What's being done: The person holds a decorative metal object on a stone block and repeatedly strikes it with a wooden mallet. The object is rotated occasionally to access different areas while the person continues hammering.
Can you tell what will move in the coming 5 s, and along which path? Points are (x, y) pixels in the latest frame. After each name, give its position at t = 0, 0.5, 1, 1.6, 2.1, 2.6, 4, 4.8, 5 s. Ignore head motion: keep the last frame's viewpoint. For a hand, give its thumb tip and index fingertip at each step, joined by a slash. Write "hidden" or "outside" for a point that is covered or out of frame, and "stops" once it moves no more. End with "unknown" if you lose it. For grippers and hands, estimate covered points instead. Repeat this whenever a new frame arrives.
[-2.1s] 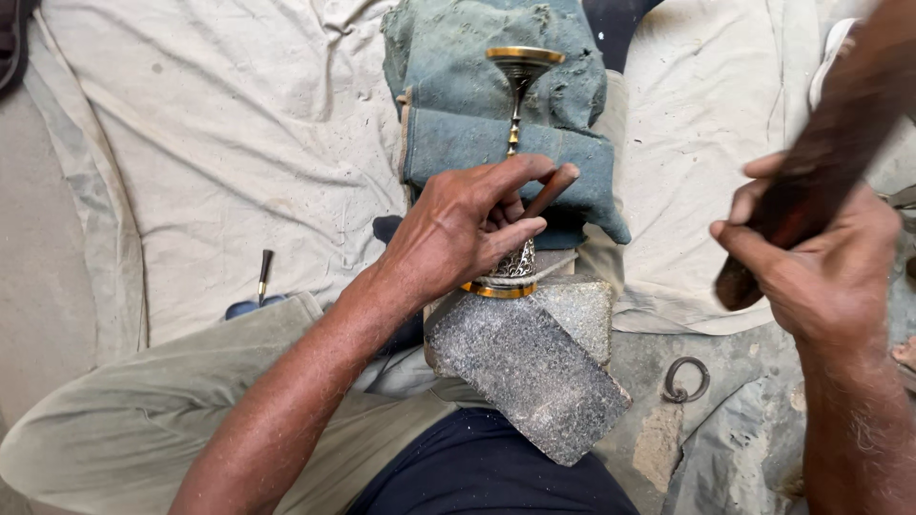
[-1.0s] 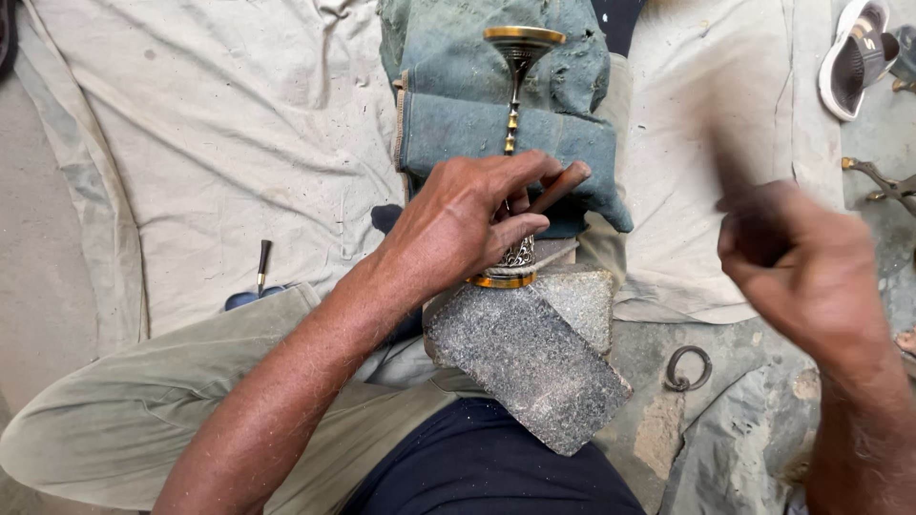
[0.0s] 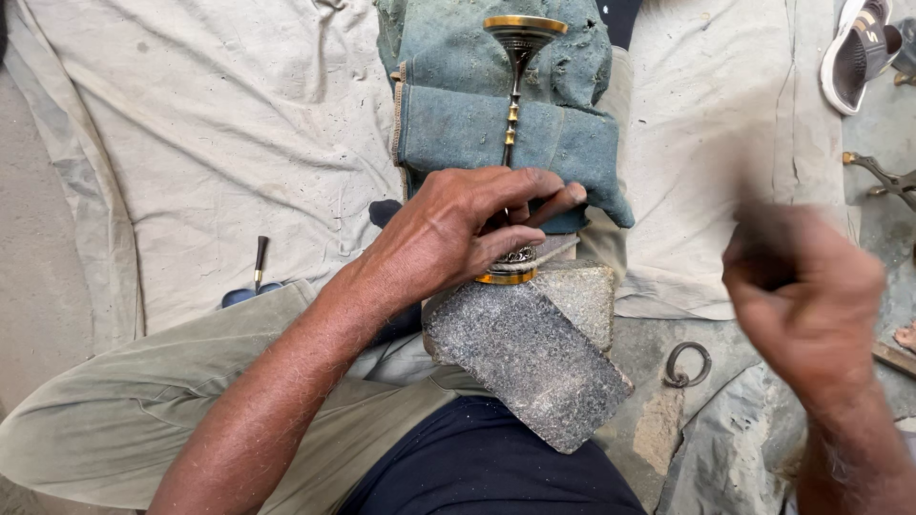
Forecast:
wooden mallet: (753, 207) (662, 223) (632, 253) (611, 255) (605, 256) (607, 253) (605, 256) (636, 271) (741, 248)
small brown chisel: (551, 207) (551, 211) (447, 220) (423, 195) (401, 223) (412, 227) (448, 325) (507, 221) (521, 209)
engraved metal goblet: (508, 154) (508, 154) (497, 160) (477, 162) (478, 160) (483, 159) (515, 150) stops
left hand: (541, 244)/(560, 185) (540, 247)/(554, 190) (493, 236)/(448, 192) (478, 245)/(464, 179) (455, 255)/(431, 196) (468, 252)/(428, 159) (420, 350)/(461, 317) (509, 252)/(524, 195) (516, 248)/(534, 187)
right hand: (731, 236)/(741, 220) (697, 266)/(707, 250) (582, 291)/(597, 259) (566, 285)/(574, 247) (561, 281)/(572, 248) (559, 276)/(571, 246) (560, 289)/(571, 257) (597, 300)/(612, 268) (634, 308)/(654, 241)

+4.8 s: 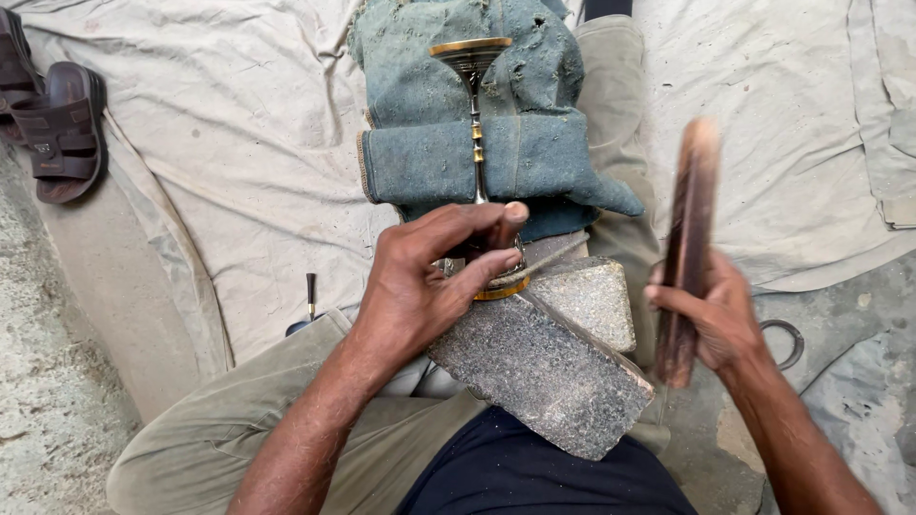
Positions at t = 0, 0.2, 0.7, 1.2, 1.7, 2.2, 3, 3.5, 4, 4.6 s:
wooden mallet: (688, 250) (796, 212) (685, 208) (670, 229) (712, 185) (730, 152) (815, 180) (780, 152) (900, 237) outside
small brown chisel: (505, 232) (519, 218) (518, 216) (518, 224) (527, 218) (504, 207) (500, 196) (512, 217) (573, 233) (593, 248)
left hand: (514, 262)/(516, 205) (522, 256)/(527, 194) (521, 252)/(523, 187) (526, 254)/(522, 189) (524, 254)/(532, 191) (513, 247)/(505, 181) (518, 241)/(503, 170) (515, 259)/(517, 190) (563, 270)/(576, 207) (570, 274)/(597, 224)
right hand: (647, 288)/(662, 251) (677, 297)/(691, 219) (702, 293)/(710, 199) (749, 286)/(708, 192) (710, 276)/(710, 190) (728, 258)/(750, 183) (740, 210)/(768, 156) (714, 274)/(730, 246) (766, 300)/(780, 275) (782, 286)/(798, 270)

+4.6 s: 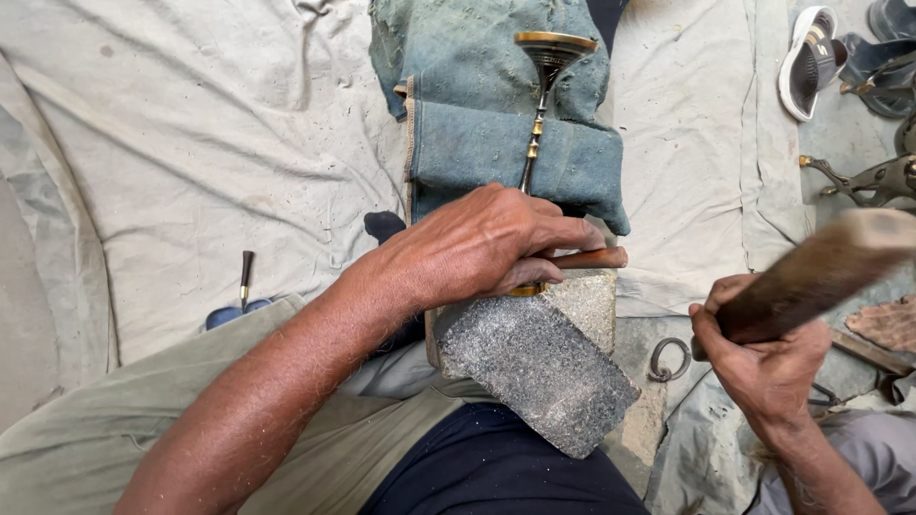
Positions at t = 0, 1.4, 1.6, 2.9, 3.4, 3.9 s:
wooden mallet: (809, 280) (814, 232) (764, 229) (772, 241) (681, 187) (755, 153)
small brown chisel: (587, 259) (580, 234) (581, 234) (566, 224) (537, 226) (546, 217)
left hand: (561, 281)/(593, 238) (563, 269)/(588, 215) (567, 269)/(589, 214) (559, 259)/(580, 201) (535, 261)/(544, 205) (545, 257)/(547, 195)
right hand: (704, 309)/(717, 297) (720, 281)/(735, 263) (712, 281)/(724, 268) (720, 283)/(736, 255) (747, 234)/(746, 191) (765, 238)/(773, 202)

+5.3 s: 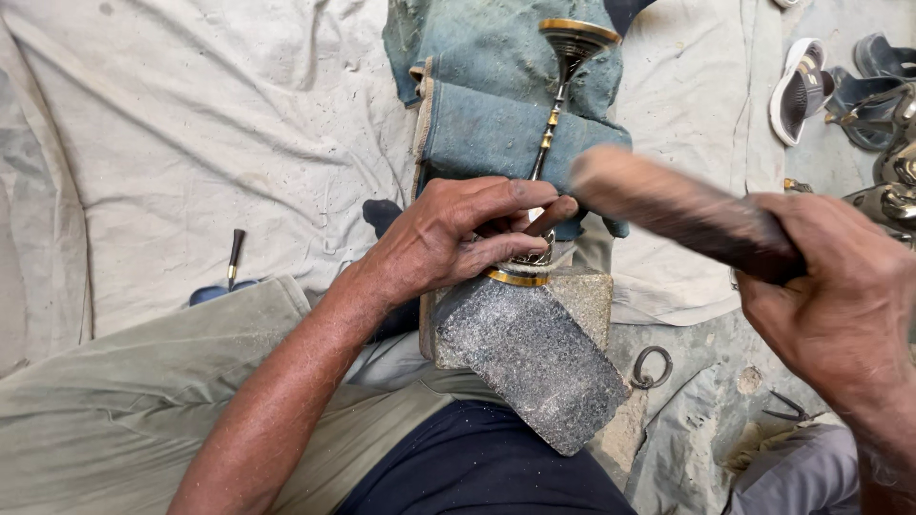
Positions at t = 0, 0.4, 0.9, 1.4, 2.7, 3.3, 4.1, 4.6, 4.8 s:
wooden mallet: (684, 212) (683, 229) (668, 332) (740, 211) (542, 95) (537, 128) (554, 90) (662, 126) (606, 204)
small brown chisel: (550, 217) (543, 222) (463, 174) (452, 191) (453, 177) (458, 179) (469, 183) (418, 180) hidden
left hand: (539, 249)/(557, 193) (535, 252)/(555, 202) (484, 208)/(470, 156) (484, 210)/(458, 172) (470, 208)/(452, 155) (475, 206)/(459, 149) (484, 204)/(468, 160) (444, 207)/(418, 158) (437, 212)/(428, 190)
right hand: (741, 244)/(756, 209) (759, 268)/(773, 236) (593, 329)/(607, 321) (646, 287)/(669, 219) (662, 196)/(672, 154) (665, 209)/(673, 162) (659, 194)/(674, 152) (615, 207)/(640, 184) (560, 245)/(577, 225)

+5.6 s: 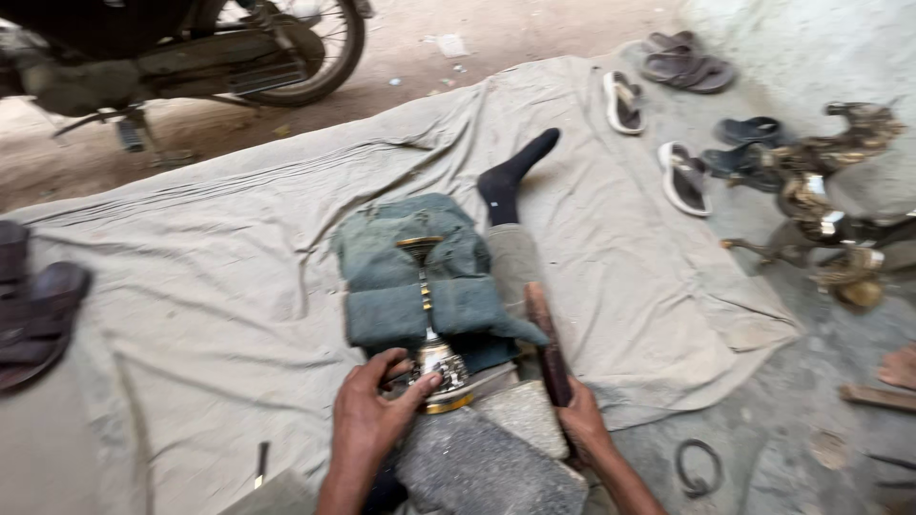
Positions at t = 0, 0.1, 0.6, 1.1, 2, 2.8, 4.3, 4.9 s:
wooden mallet: (551, 360) (555, 353) (560, 341) (606, 331) (703, 302) (697, 210) (657, 274) (650, 260)
small brown chisel: hidden hidden (386, 368) (455, 357) (473, 337) (485, 342) (502, 342) (501, 339)
left hand: (431, 378)/(398, 351) (403, 386)/(397, 361) (402, 385)/(400, 367) (467, 387)/(457, 338) (489, 372)/(471, 319) (495, 380)/(481, 323) (505, 378)/(496, 323) (502, 374)/(494, 322)
right hand: (530, 390)/(532, 365) (533, 391)/(535, 369) (537, 382)/(535, 360) (586, 382)/(599, 353) (661, 339)/(665, 295) (703, 300)/(680, 264) (671, 330)/(660, 303) (654, 317)/(653, 289)

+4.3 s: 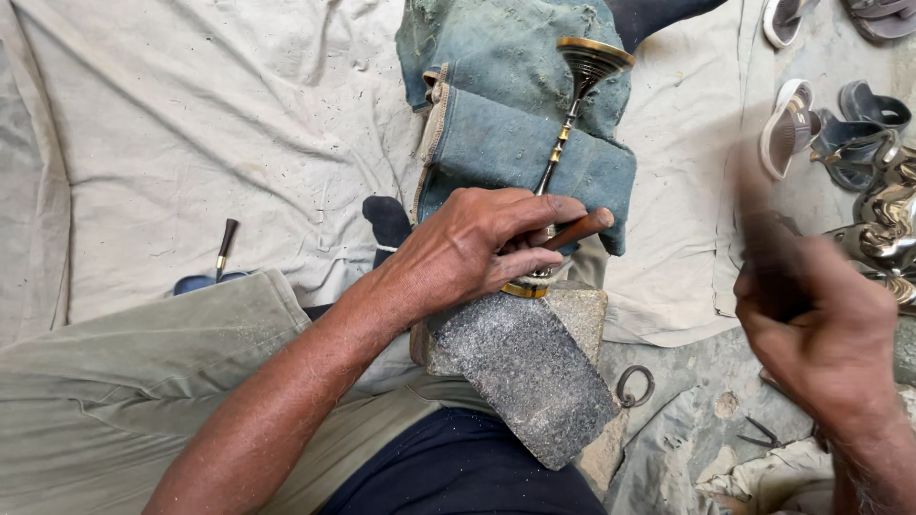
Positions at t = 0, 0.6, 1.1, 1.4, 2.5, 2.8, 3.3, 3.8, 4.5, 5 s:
wooden mallet: (763, 229) (776, 213) (815, 193) (771, 204) (839, 246) (702, 268) (785, 221) (679, 173) (638, 199) (663, 184)
small brown chisel: (577, 230) (572, 225) (563, 222) (558, 225) (550, 220) (573, 242) (531, 194) (526, 216) stops
left hand: (560, 268)/(582, 206) (553, 262)/(576, 202) (546, 261)/(572, 204) (544, 262)/(568, 203) (545, 259)/(561, 199) (549, 273)/(579, 216) (532, 236)/(544, 167) (530, 256)/(539, 195) (521, 257)/(531, 196) (521, 254)/(530, 196)
right hand: (733, 288)/(743, 259) (733, 271)/(753, 244) (727, 267)/(750, 242) (728, 270)/(741, 244) (743, 272)/(771, 246) (716, 290)/(729, 274) (683, 291)/(702, 275) (732, 247)/(746, 208) (709, 248)/(717, 213) (706, 244)/(720, 214)

